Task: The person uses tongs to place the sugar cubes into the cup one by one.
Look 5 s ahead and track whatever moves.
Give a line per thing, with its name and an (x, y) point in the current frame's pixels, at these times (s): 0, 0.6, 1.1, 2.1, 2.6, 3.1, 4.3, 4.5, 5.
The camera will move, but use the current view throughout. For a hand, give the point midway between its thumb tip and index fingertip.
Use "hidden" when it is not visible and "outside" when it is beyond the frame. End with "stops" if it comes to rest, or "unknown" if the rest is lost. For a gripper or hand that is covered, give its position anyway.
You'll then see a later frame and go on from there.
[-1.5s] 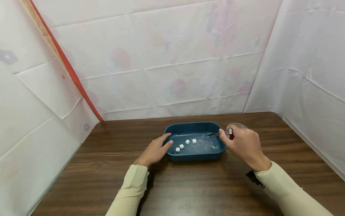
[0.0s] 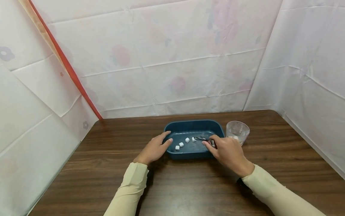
right hand: (204, 144) (202, 145) (201, 146) (199, 148) (199, 149) (199, 150) (201, 151) (202, 150) (201, 148)

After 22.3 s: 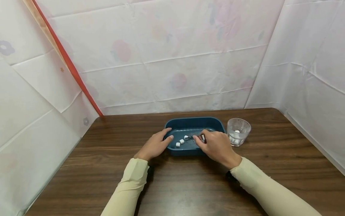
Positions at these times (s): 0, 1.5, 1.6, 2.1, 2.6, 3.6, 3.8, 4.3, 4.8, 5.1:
white sugar cube: (186, 137) (186, 139) (188, 138) (188, 138) (189, 137) (189, 138) (190, 138) (191, 138) (193, 138) (195, 136)

